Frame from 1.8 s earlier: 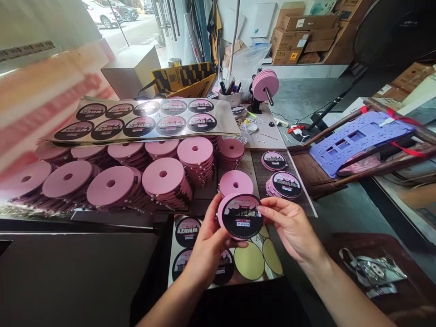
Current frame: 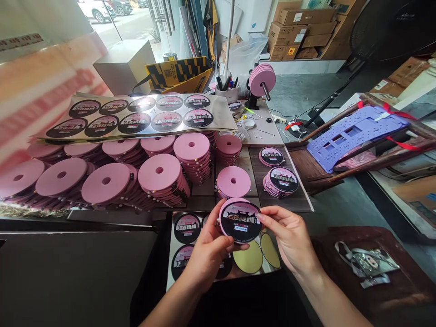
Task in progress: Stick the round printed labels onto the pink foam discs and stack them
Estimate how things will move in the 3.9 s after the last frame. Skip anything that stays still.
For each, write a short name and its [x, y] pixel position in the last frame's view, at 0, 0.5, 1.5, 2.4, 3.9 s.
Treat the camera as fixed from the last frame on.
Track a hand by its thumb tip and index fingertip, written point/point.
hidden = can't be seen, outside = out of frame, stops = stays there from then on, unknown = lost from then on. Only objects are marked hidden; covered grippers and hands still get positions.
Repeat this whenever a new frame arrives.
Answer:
pink foam disc: [238, 220] [238, 220] [238, 220] [242, 221] [286, 177]
round black and pink printed label: [241, 222] [241, 221] [240, 221] [242, 221] [287, 175]
left hand: [236, 238]/[226, 201] [237, 236]/[225, 200] [238, 236]/[225, 201] [237, 228]/[227, 204] [241, 234]/[249, 217]
right hand: [258, 216]/[259, 213] [258, 216]/[260, 214] [256, 216]/[257, 215] [262, 216]/[253, 204] [252, 252]/[255, 229]

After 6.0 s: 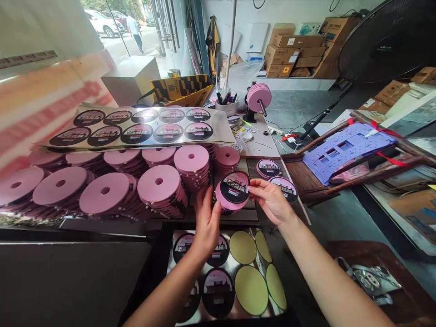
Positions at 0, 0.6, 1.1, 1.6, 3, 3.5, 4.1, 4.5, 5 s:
glossy label backing sheet: [229, 269] [229, 269] [229, 269] [229, 269] [229, 269] [231, 266] [253, 271] stops
pink foam disc: [230, 194] [230, 231] [233, 236] [232, 237] [240, 237] [289, 186] stops
round black and pink printed label: [235, 187] [233, 231] [235, 240] [235, 240] [240, 237] [289, 184] stops
round black and pink printed label: [217, 250] [217, 250] [217, 250] [217, 250] [217, 250] [217, 250] [252, 246] stops
left hand: [216, 205]/[213, 190] [225, 247]/[218, 213] [228, 262]/[222, 217] [228, 256]/[222, 216] [239, 239]/[227, 218] [223, 246]/[232, 234] [241, 242]/[250, 229] [246, 242]/[252, 230] [246, 243]/[251, 231]
right hand: [249, 188]/[251, 184] [249, 228]/[250, 223] [252, 236]/[253, 230] [251, 236]/[253, 231] [262, 223]/[259, 213] [298, 178]/[298, 177] [250, 245]/[253, 232] [259, 243]/[253, 241] [257, 237]/[254, 240]

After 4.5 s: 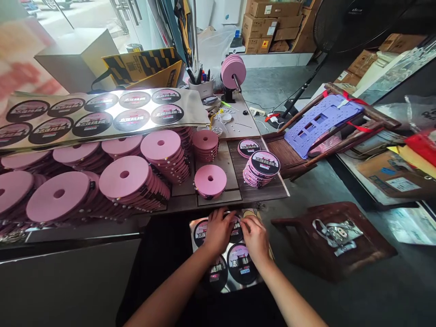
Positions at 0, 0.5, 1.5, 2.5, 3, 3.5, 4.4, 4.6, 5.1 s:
glossy label backing sheet: [238, 248] [239, 247] [215, 252] [209, 259] stops
pink foam disc: [211, 179] [211, 179] [211, 179] [212, 220] [214, 221] [213, 221] [214, 219] [217, 220] [221, 222]
round black and pink printed label: [235, 228] [236, 227] [221, 230] [213, 221] [215, 226] [214, 225] [214, 221] [216, 221] [220, 222]
left hand: [231, 223]/[237, 211] [231, 224]/[235, 212] [186, 228]/[195, 222] [205, 232]/[199, 200] [207, 247]/[201, 204] [208, 243]/[200, 204] [210, 240]/[200, 204] [211, 236]/[202, 204] [210, 230]/[204, 202]
right hand: [243, 222]/[238, 221] [241, 217]/[238, 220] [236, 213]/[236, 216] [228, 213]/[233, 209] [231, 217]/[235, 214] [230, 216]/[234, 214] [227, 214]/[230, 207] [226, 215]/[232, 200] [224, 224]/[227, 201]

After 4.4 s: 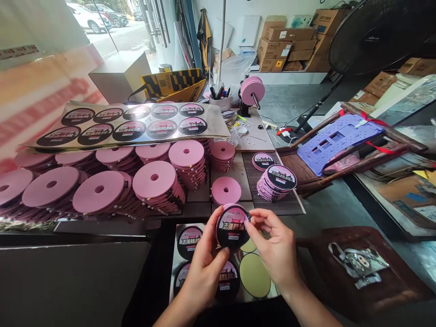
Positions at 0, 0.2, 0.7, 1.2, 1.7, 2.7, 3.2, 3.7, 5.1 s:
glossy label backing sheet: [232, 259] [232, 259] [232, 259] [232, 259] [232, 259] [233, 256] [234, 256] [233, 246] [232, 249]
pink foam disc: [232, 226] [235, 227] [239, 229] [235, 233] [235, 240] [290, 172] [286, 176] stops
round black and pink printed label: [233, 227] [235, 228] [239, 229] [235, 233] [235, 240] [291, 171] [286, 174] stops
round black and pink printed label: [225, 280] [225, 280] [225, 280] [225, 280] [225, 280] [225, 280] [225, 280] [247, 255] [246, 258]
left hand: [230, 245]/[221, 209] [232, 242]/[222, 209] [231, 235]/[224, 208] [231, 231]/[224, 214] [219, 223]/[225, 222] [221, 236]/[225, 227] [219, 251]/[228, 230] [252, 256]/[257, 232] [245, 253]/[254, 235]
right hand: [246, 222]/[249, 215] [245, 223]/[250, 208] [244, 231]/[246, 210] [240, 233]/[242, 217] [248, 227]/[242, 230] [298, 162]/[301, 161] [265, 225]/[262, 214] [255, 247]/[252, 235] [252, 244]/[248, 242]

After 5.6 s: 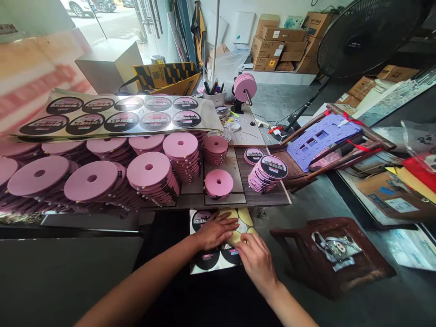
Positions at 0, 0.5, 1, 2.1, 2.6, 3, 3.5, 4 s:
glossy label backing sheet: [222, 238] [226, 235] [235, 238] [235, 238] [235, 238] [235, 238] [235, 238] [236, 231]
pink foam disc: [219, 182] [219, 182] [216, 197] [221, 214] [221, 214] [222, 212] [234, 212] [277, 164]
round black and pink printed label: [234, 247] [223, 175] [222, 187] [222, 213] [222, 215] [222, 212] [234, 211] [278, 162]
left hand: [232, 235]/[242, 228] [214, 216]/[218, 207] [209, 200]/[204, 184] [218, 227]/[211, 198] [218, 228]/[212, 196] [220, 224]/[213, 195] [227, 208]/[220, 197] [218, 223]/[209, 209]
right hand: [241, 247]/[235, 252] [235, 175]/[237, 172] [233, 187]/[234, 183] [235, 207]/[236, 204] [234, 208]/[235, 205] [235, 206]/[233, 205] [251, 198]/[249, 189] [285, 155]/[285, 153]

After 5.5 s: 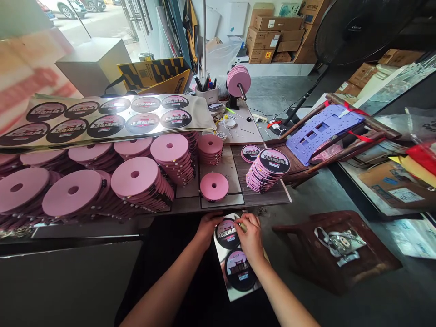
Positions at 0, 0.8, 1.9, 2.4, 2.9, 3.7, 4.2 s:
glossy label backing sheet: [236, 253] [236, 254] [212, 256] [218, 255] [212, 259] stops
pink foam disc: [214, 185] [214, 185] [214, 185] [214, 185] [213, 187] [212, 201] [219, 224]
round black and pink printed label: [228, 233] [228, 234] hidden hidden hidden [213, 203] [220, 226]
left hand: [221, 212]/[223, 213] [224, 220]/[223, 213] [166, 230]/[171, 229] [178, 241]/[187, 233] [212, 195]/[205, 181] [207, 209]/[203, 186] [210, 252]/[212, 205]

